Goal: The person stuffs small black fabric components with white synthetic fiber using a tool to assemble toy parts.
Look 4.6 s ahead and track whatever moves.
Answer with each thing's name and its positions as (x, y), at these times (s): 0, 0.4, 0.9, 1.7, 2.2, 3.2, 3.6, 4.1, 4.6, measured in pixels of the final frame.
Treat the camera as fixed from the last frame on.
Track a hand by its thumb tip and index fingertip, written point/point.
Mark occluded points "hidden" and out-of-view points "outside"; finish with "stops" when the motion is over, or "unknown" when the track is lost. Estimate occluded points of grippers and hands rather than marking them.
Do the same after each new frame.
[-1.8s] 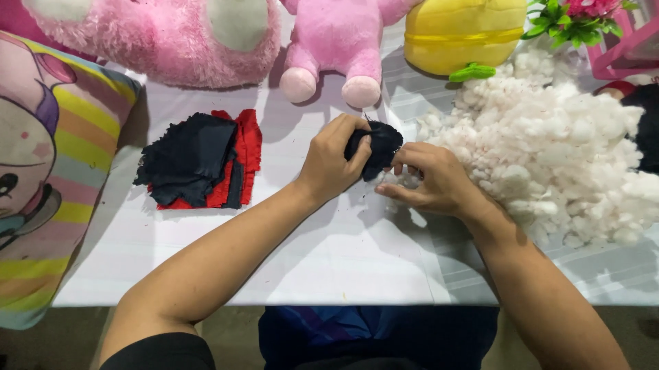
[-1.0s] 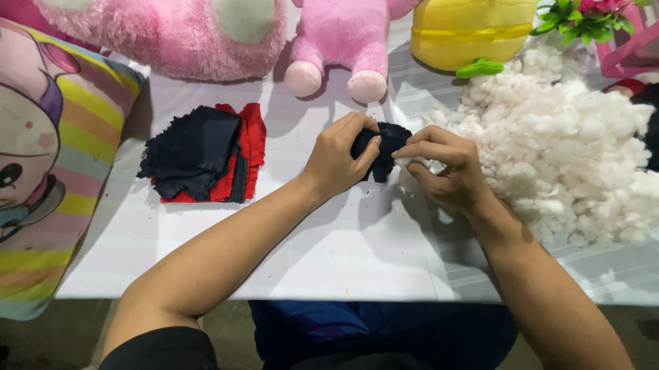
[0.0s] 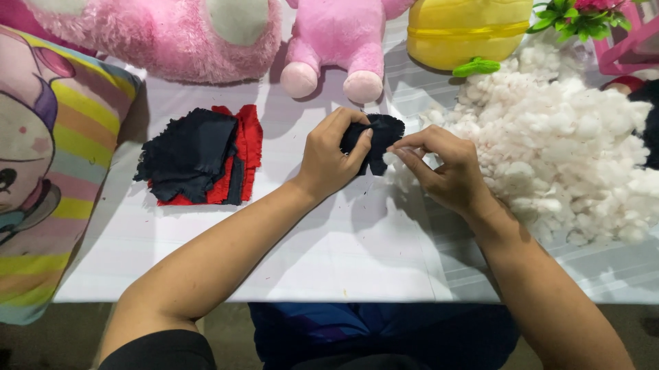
small black fabric toy piece: (375, 141) (374, 141) (374, 141) (375, 142) (382, 148) (387, 162) stops
small clump of white fiber: (404, 170) (405, 161) (406, 161) (409, 158) (402, 186) stops
left hand: (370, 127)/(367, 126) (370, 127)/(367, 125) (369, 126)/(366, 125) (368, 127)/(367, 126) (379, 137)/(381, 134) (386, 151)/(393, 147) (386, 153)/(390, 147) (385, 152)/(388, 143) (391, 157)/(387, 150)
right hand: (398, 147)/(394, 146) (419, 134)/(407, 131) (420, 139)/(416, 139) (431, 129)/(414, 127) (437, 112)/(451, 108) (402, 144)/(398, 146) (398, 149)/(395, 150) (389, 158)/(384, 149) (394, 154)/(394, 141)

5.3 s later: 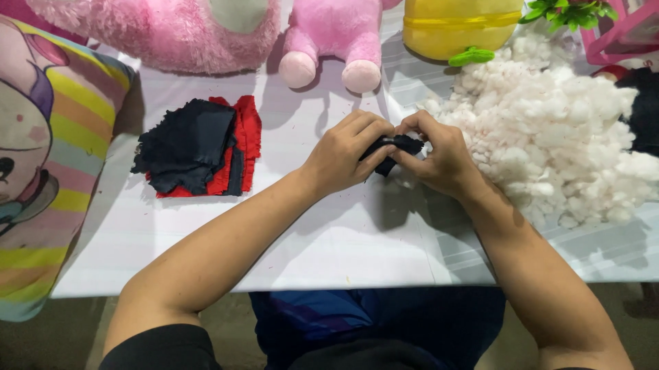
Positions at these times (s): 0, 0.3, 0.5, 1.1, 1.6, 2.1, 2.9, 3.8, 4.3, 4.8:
right hand: (390, 147)/(402, 137) (392, 149)/(400, 139) (393, 147)/(402, 139) (403, 141)/(404, 131) (403, 140)/(403, 133) (402, 139)/(402, 136) (402, 136)/(400, 128) (408, 128)/(400, 128) stops

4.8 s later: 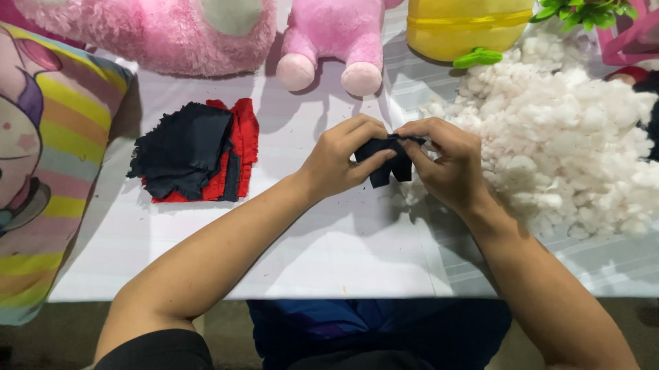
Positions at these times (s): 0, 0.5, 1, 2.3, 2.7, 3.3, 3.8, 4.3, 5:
small black fabric toy piece: (387, 157) (389, 155) (388, 153) (396, 145) (395, 143) (395, 143) (394, 140) (391, 134) (394, 139)
left hand: (393, 147)/(385, 145) (390, 150)/(380, 145) (390, 151)/(378, 144) (390, 138)/(378, 145) (392, 144)/(382, 141) (391, 142)/(382, 142) (389, 139)/(389, 130) (384, 132)/(384, 123) (390, 139)/(394, 134)
right hand: (405, 135)/(399, 135) (402, 140)/(395, 139) (398, 140)/(396, 138) (402, 131)/(401, 130) (401, 129)/(400, 130) (405, 127)/(403, 127) (409, 127)/(407, 127) (428, 118)/(428, 115) (414, 120)/(410, 121)

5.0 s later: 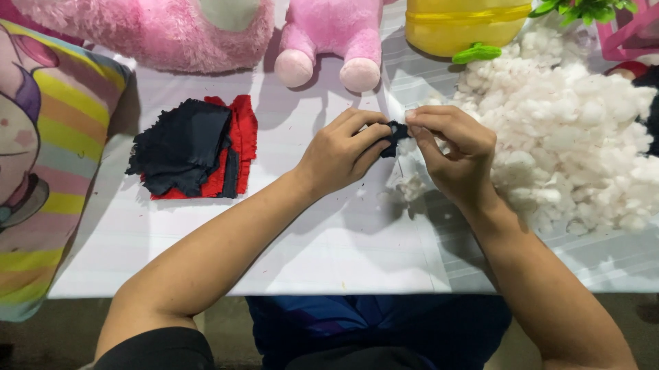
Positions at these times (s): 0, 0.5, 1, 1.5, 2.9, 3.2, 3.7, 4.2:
small black fabric toy piece: (391, 137) (388, 146) (389, 148) (386, 146) (385, 145) (383, 146) (382, 145) (380, 155)
right hand: (411, 117)/(408, 119) (404, 130)/(394, 130) (403, 131)/(404, 128) (404, 127)/(394, 118) (402, 140)/(394, 134) (402, 140)/(389, 138) (402, 139)/(390, 135) (390, 148)/(385, 140)

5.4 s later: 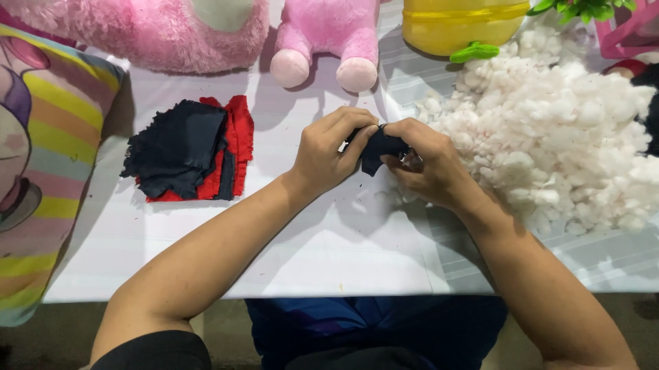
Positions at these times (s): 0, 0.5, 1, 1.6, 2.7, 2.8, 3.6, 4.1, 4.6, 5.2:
small black fabric toy piece: (379, 147) (377, 154) (378, 152) (377, 152) (380, 140) (379, 141) (367, 125) (367, 128) stops
small clump of white fiber: (404, 189) (404, 189) (404, 189) (404, 189) (404, 189) (404, 189) (404, 189) (404, 189) (394, 188) (394, 176)
left hand: (374, 123)/(378, 128) (375, 124)/(379, 130) (375, 127)/(380, 130) (374, 126)/(376, 130) (384, 139)/(389, 115) (382, 137)/(389, 120) (360, 115)/(360, 116) (364, 118)/(358, 118) stops
right hand: (385, 155)/(379, 136) (372, 168)/(380, 149) (372, 160)/(378, 150) (371, 159)/(380, 150) (387, 149)/(393, 125) (385, 145)/(390, 120) (396, 135)/(401, 123) (394, 170)/(379, 152) (377, 189)/(371, 175) (390, 137)/(398, 135)

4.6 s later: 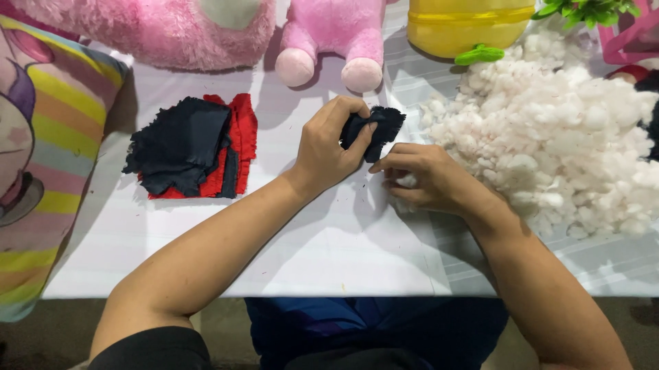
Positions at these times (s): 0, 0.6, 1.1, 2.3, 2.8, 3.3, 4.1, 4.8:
small black fabric toy piece: (375, 129) (376, 132) (377, 134) (377, 138) (381, 144) (370, 141) (366, 136) (375, 138)
small clump of white fiber: (404, 186) (404, 174) (400, 163) (410, 142) (418, 139) (418, 133) (417, 131) (396, 188)
left hand: (374, 119)/(367, 117) (375, 120)/(368, 117) (376, 121)/(369, 118) (376, 126)/(370, 116) (382, 128)/(375, 121) (376, 125)/(368, 111) (365, 121)/(359, 105) (380, 134)/(374, 111)
right hand: (382, 188)/(377, 175) (396, 137)/(405, 136) (404, 147)/(400, 137) (415, 120)/(414, 116) (425, 117)/(426, 111) (426, 114)/(436, 120) (430, 121)/(442, 125) (384, 195)/(386, 185)

